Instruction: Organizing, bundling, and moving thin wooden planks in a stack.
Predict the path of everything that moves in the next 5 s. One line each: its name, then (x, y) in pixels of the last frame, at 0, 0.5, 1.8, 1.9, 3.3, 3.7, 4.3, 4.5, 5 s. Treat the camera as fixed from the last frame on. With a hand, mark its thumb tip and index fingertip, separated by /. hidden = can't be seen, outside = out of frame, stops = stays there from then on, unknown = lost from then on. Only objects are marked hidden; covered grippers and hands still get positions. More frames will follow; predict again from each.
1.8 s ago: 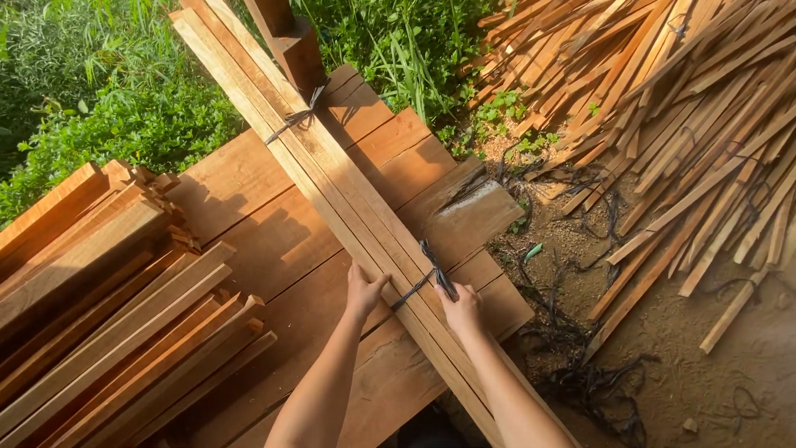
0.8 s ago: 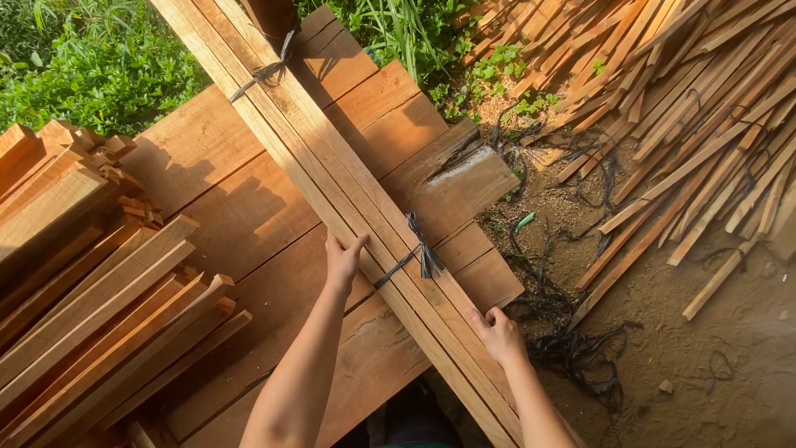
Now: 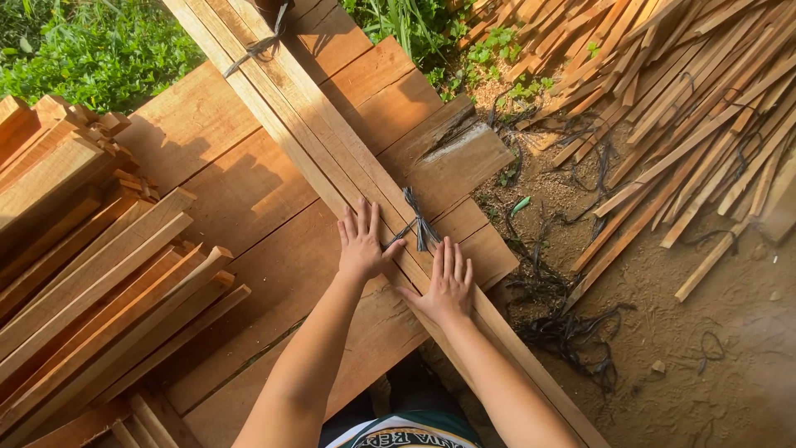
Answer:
left hand: (404, 241)/(375, 204) (320, 255)/(303, 232) outside outside outside outside outside outside outside
right hand: (397, 289)/(440, 242) (417, 253)/(445, 210) outside/(5, 433) outside (74, 399)/(63, 370) (55, 406)/(48, 378) outside outside outside

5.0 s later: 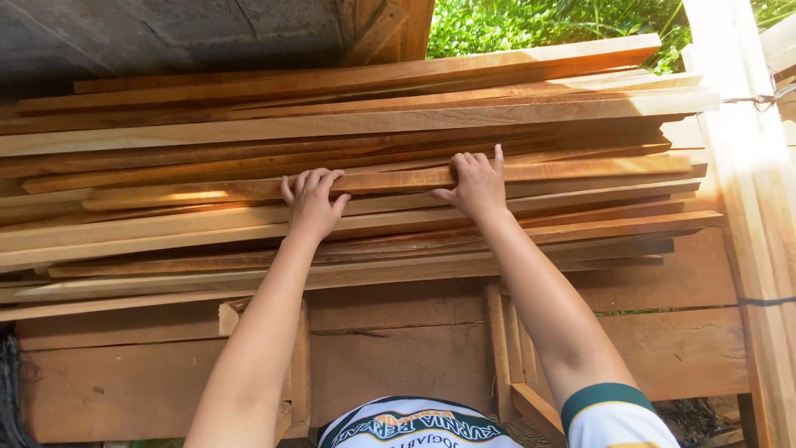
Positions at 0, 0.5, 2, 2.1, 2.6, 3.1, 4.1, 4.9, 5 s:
short orange-brown plank: (391, 182) (390, 299) (388, 389) (387, 392) (383, 391) (388, 390) (388, 397) (383, 389) (383, 389)
left hand: (345, 196)/(340, 174) (335, 320)/(328, 289) (354, 395)/(349, 381) (357, 398)/(349, 385) (358, 400)/(352, 380) (360, 400)/(352, 381) (369, 409)/(355, 399) (374, 375)/(367, 379) (375, 351)/(373, 348)
right hand: (437, 197)/(456, 167) (446, 316)/(463, 287) (431, 393)/(436, 378) (431, 396)/(439, 379) (424, 397)/(449, 385) (434, 398)/(444, 379) (431, 404)/(447, 389) (425, 372)/(435, 359) (424, 345)/(432, 327)

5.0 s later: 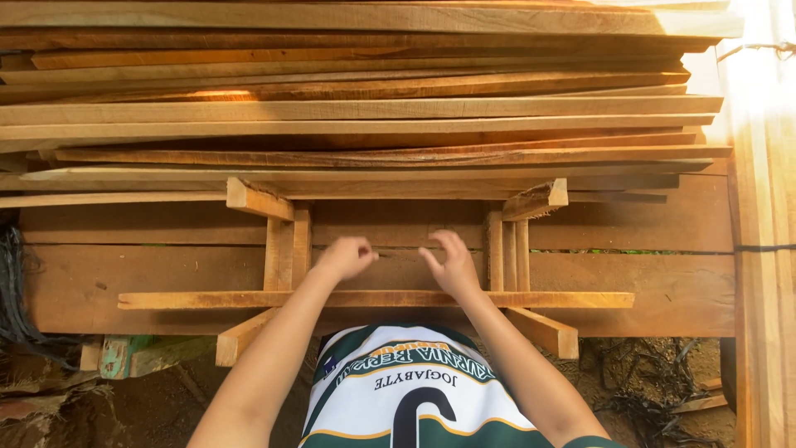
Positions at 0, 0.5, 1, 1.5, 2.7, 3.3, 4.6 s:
long dark-streaked orange plank: hidden (370, 94) (375, 98) (370, 115) (380, 237) (371, 270) (384, 279)
long pale plank: (366, 127) (366, 127) (366, 127) (354, 131) (353, 143) stops
left hand: (370, 259)/(369, 258) (343, 96)/(317, 86) (340, 109)/(319, 94) (341, 122)/(323, 108) (368, 240)/(357, 229) (366, 286)/(357, 260) (359, 296)/(339, 271)
right hand: (420, 253)/(429, 237) (408, 98)/(432, 60) (413, 123)/(439, 83) (418, 133)/(439, 103) (427, 249)/(434, 228) (430, 271)/(435, 264) (408, 282)/(427, 277)

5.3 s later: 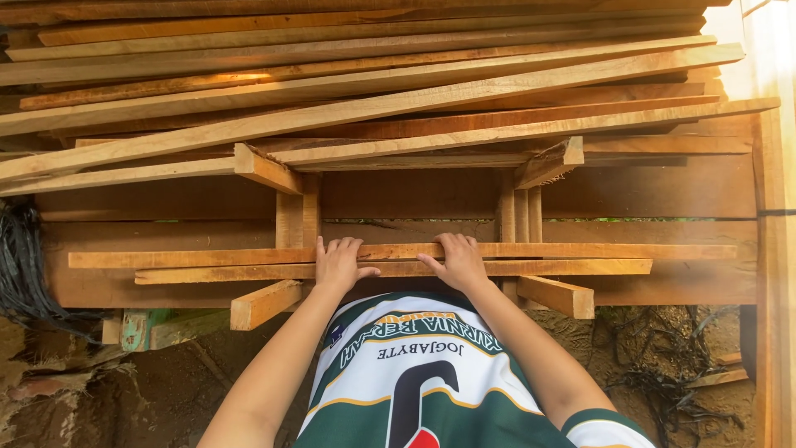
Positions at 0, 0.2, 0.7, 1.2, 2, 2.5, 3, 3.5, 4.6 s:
long dark-streaked orange plank: (403, 251) (405, 250) (398, 253) (399, 265) (398, 261) (394, 242) (401, 207) (407, 212) (407, 212)
long orange plank with split end: (354, 68) (354, 68) (354, 68) (354, 68) (354, 68) (354, 68) (354, 68) (354, 68) (417, 75)
left hand: (377, 272)/(359, 243) (377, 272)/(361, 244) (376, 272)/(362, 250) (378, 284)/(378, 255) (379, 274)/(378, 254) (379, 253)/(378, 237) (378, 218)/(372, 203) (393, 102)/(377, 69) (395, 100)/(390, 74)
right hand: (422, 258)/(436, 243) (424, 254)/(437, 242) (420, 260)/(437, 249) (429, 278)/(431, 257) (429, 274)/(434, 256) (427, 253)/(428, 236) (432, 215)/(434, 198) (438, 90)/(457, 57) (434, 98)/(446, 57)

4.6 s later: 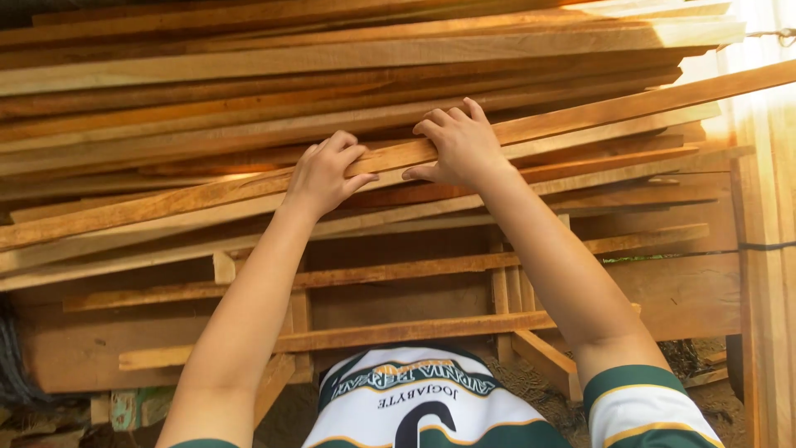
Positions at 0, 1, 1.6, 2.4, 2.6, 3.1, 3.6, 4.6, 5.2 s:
long orange plank with split end: (392, 157) (390, 304) (397, 322) stops
long pale plank: (338, 174) (338, 174) (338, 174) (338, 174) (338, 174) (338, 174) (338, 174) (363, 176) (374, 180)
long pale plank: (367, 182) (367, 182) (367, 182) (367, 182) (367, 182) (367, 182) (367, 182) (376, 191) (378, 198)
left hand: (371, 179)/(364, 153) (385, 313)/(383, 291) (381, 325)/(369, 315) (380, 347)/(367, 313) (381, 347)/(367, 311) (381, 338)/(363, 312) (381, 336)/(364, 313) (386, 194)/(368, 168) (367, 167)/(356, 154)
right hand: (411, 175)/(420, 133) (422, 314)/(426, 292) (417, 320)/(427, 308) (410, 334)/(428, 313) (408, 325)/(416, 305) (405, 330)/(424, 310) (405, 331)/(428, 312) (420, 177)/(428, 161) (430, 152)/(439, 140)

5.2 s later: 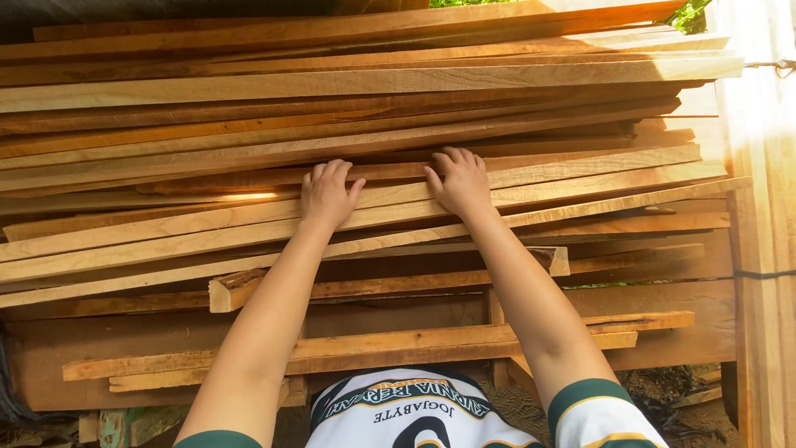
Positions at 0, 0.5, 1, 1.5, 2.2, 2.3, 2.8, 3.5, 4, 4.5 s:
short reddish-brown plank: (396, 172) (398, 175) (393, 180) (389, 216) (385, 321) (387, 312) (384, 321) (383, 321) (385, 321) (389, 320)
left hand: (361, 180)/(350, 165) (356, 181)/(347, 168) (358, 191)/(346, 180) (355, 228)/(335, 209) (375, 330)/(366, 311) (372, 323)/(367, 302) (375, 345)/(360, 309) stops
right hand: (425, 169)/(435, 156) (419, 175)/(442, 165) (414, 187)/(441, 167) (396, 224)/(435, 214) (402, 328)/(419, 310) (407, 324)/(419, 303) (403, 332)/(420, 313) (400, 335)/(422, 315) (400, 338)/(417, 316) (401, 330)/(412, 311)

